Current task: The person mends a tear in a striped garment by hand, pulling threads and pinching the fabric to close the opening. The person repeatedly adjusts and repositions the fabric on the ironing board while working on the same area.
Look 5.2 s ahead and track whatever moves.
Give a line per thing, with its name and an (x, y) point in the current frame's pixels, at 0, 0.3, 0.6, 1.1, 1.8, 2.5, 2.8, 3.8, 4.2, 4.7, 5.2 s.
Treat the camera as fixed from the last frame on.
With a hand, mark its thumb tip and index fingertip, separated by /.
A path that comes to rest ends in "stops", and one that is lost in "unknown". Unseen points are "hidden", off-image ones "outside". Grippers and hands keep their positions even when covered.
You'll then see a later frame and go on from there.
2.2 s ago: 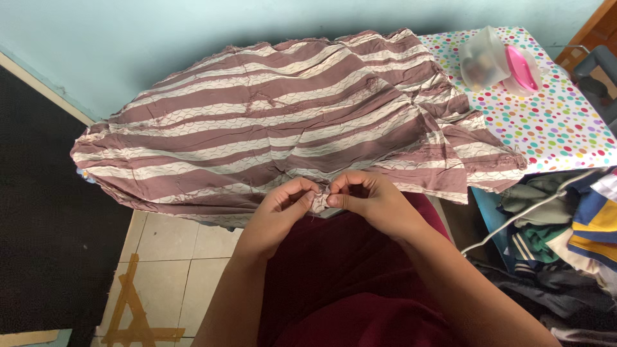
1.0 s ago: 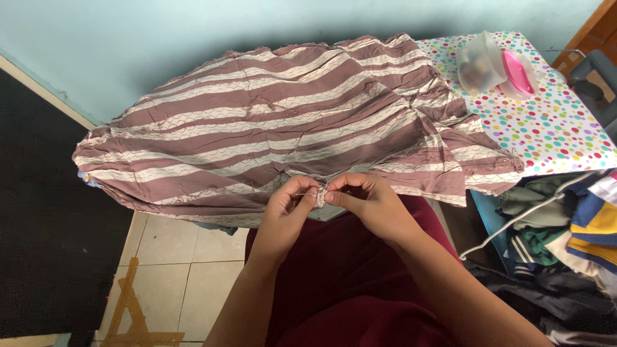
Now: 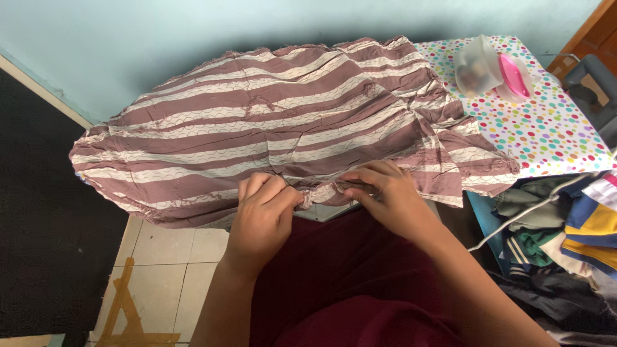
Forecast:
left hand: (294, 197)/(300, 201) (275, 197)/(274, 202) (263, 199)/(266, 205) (193, 193)/(190, 198) (237, 203)/(232, 203) (270, 225)/(273, 223) (252, 226)/(252, 228) (188, 195)/(205, 183) (158, 197)/(168, 184) (173, 206)/(176, 204) (176, 190)/(191, 177)
right hand: (349, 195)/(344, 178) (354, 188)/(354, 181) (367, 179)/(366, 174) (391, 165)/(393, 164) (390, 176)/(389, 169) (463, 188)/(440, 199) (483, 178)/(469, 182) (515, 172)/(518, 156) (546, 153)/(534, 152) (536, 156)/(538, 158) (520, 140)/(514, 146)

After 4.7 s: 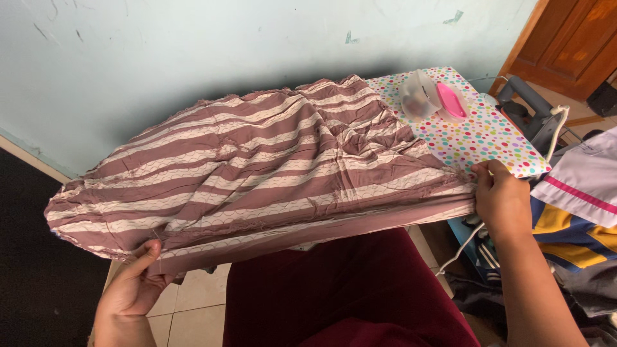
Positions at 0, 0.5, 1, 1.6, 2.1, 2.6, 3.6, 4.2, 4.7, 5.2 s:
mauve and cream striped garment: (263, 173) (263, 172) (259, 168) (259, 164) (253, 165) (259, 165) (259, 164) (259, 170) (261, 153) (264, 159)
sewing needle with thread: hidden hidden hidden hidden (295, 211) (375, 157) hidden hidden hidden hidden
left hand: (152, 244)/(156, 243) (152, 228)/(168, 215) (229, 217)/(236, 210) (270, 229)/(272, 225) (267, 233)/(267, 209) (240, 228)/(236, 219) (263, 245)/(261, 239) (277, 239)/(269, 230) (284, 193)/(283, 189) (293, 216)/(281, 202)
right hand: (476, 166)/(479, 168) (463, 153)/(461, 159) (474, 148)/(479, 133) (295, 227)/(273, 210) (309, 209)/(304, 204) (387, 166)/(380, 164) (314, 259)/(309, 258) (308, 235)/(300, 230) (368, 183)/(359, 181) (332, 193)/(327, 196)

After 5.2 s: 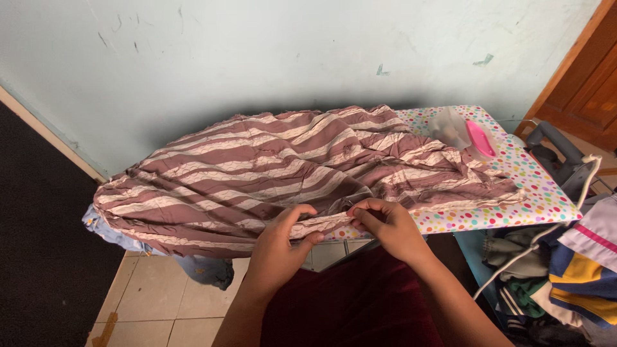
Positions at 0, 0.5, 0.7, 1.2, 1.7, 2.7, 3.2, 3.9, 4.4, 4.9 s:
sewing needle with thread: hidden (323, 222) (322, 224) (318, 229) (319, 229) (320, 228) (318, 228) (319, 229) (319, 229) (319, 234)
left hand: (321, 232)/(310, 217) (318, 227)/(316, 230) stops
right hand: (357, 214)/(351, 215) (351, 220)/(345, 221) (352, 222)/(346, 218) (335, 244)/(335, 235) (334, 246)/(331, 236) (326, 243)/(326, 235) stops

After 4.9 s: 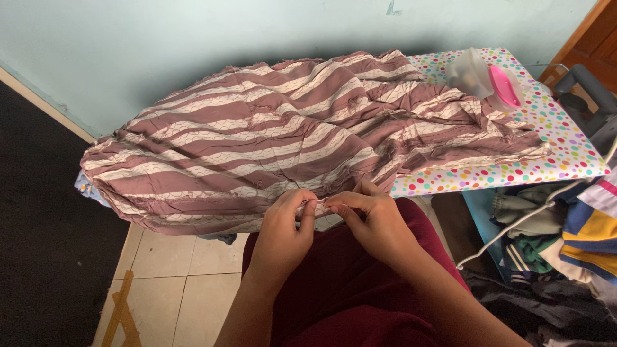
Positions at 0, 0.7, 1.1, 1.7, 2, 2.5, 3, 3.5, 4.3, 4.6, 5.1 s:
left hand: (314, 202)/(313, 197) (318, 207)/(321, 205) (320, 208)/(324, 207) (313, 203)/(316, 198) (312, 203)/(315, 197) (314, 203)/(312, 196) (310, 203)/(310, 193) (316, 206)/(324, 202) (309, 202)/(311, 198) stops

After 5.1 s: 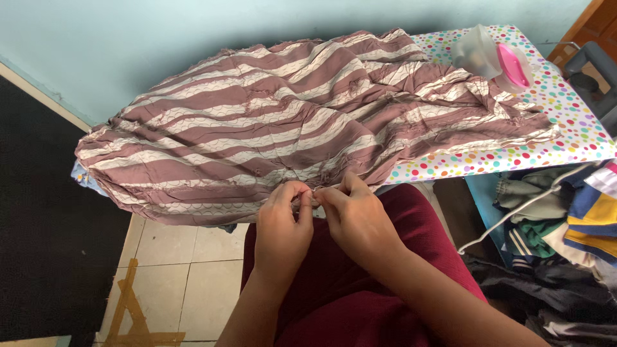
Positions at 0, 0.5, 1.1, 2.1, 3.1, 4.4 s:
left hand: (308, 192)/(306, 191) (306, 191)/(305, 188) (310, 195)/(316, 194) (300, 199)/(301, 193) (304, 208)/(297, 209) (305, 198)/(299, 197)

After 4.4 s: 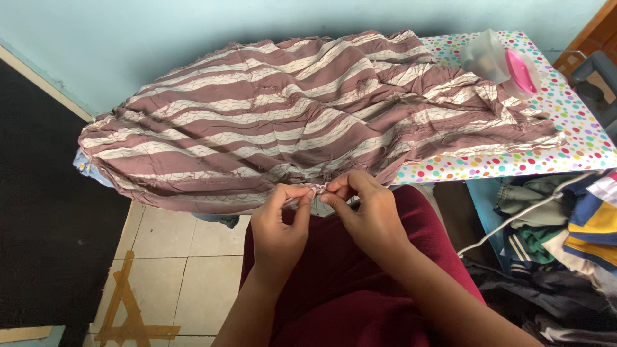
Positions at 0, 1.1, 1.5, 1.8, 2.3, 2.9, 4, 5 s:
left hand: (311, 194)/(306, 192) (309, 196)/(307, 194) (310, 205)/(309, 203) (310, 201)/(310, 197) (305, 201)/(308, 198) (307, 194)/(300, 187) (295, 200)/(282, 194) (298, 206)/(285, 198)
right hand: (327, 196)/(334, 188) (337, 197)/(332, 193) (330, 205)/(326, 205) (331, 200)/(327, 199) (333, 200)/(326, 196) (323, 203)/(318, 194) (335, 193)/(329, 188) (335, 200)/(326, 195)

